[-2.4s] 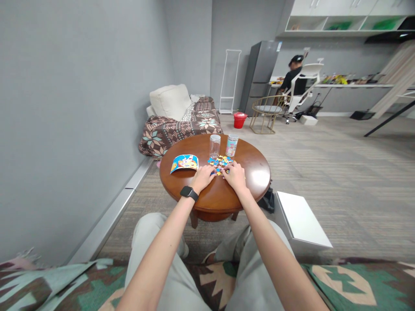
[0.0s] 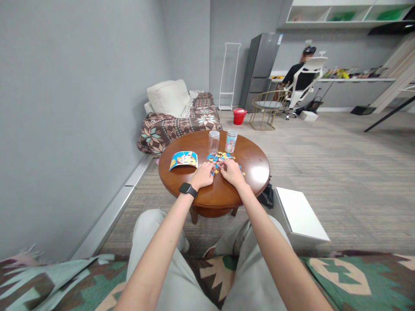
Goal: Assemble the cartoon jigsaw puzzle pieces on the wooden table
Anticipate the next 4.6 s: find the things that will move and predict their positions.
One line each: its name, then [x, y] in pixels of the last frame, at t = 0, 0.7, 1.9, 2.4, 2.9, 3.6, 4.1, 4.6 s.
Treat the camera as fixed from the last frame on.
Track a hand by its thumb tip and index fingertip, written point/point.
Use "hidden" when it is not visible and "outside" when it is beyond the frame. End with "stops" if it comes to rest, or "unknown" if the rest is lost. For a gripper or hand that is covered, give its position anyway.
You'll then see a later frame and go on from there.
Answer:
left hand: [209, 173]/[215, 172] [209, 173]/[214, 172] [211, 170]/[214, 169] [209, 170]/[214, 168] [211, 169]/[214, 168] [212, 172]/[216, 168] [217, 174]/[218, 174] [219, 177]/[222, 176]
right hand: [222, 168]/[219, 166] [220, 166]/[217, 166] [224, 165]/[223, 164] [222, 165]/[222, 165] [222, 168]/[220, 167] [228, 165]/[226, 161] [235, 163]/[231, 164] unknown

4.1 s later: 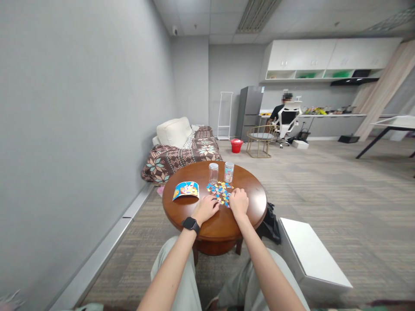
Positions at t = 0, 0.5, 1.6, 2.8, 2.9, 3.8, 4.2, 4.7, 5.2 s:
left hand: [218, 204]/[219, 204] [219, 207]/[222, 206] [218, 208]/[220, 207] [210, 199]/[213, 196] [210, 200]/[213, 195] [213, 204]/[217, 198] [215, 205]/[216, 201] stops

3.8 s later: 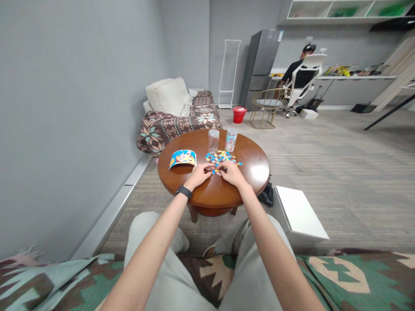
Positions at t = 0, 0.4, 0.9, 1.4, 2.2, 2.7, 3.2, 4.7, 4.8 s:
right hand: [221, 171]/[216, 171] [222, 171]/[217, 171] [221, 171]/[216, 170] [221, 172]/[217, 171] [224, 168]/[219, 168] [220, 171]/[218, 169] [221, 171]/[218, 169] [229, 165]/[228, 159] [227, 165]/[225, 160]

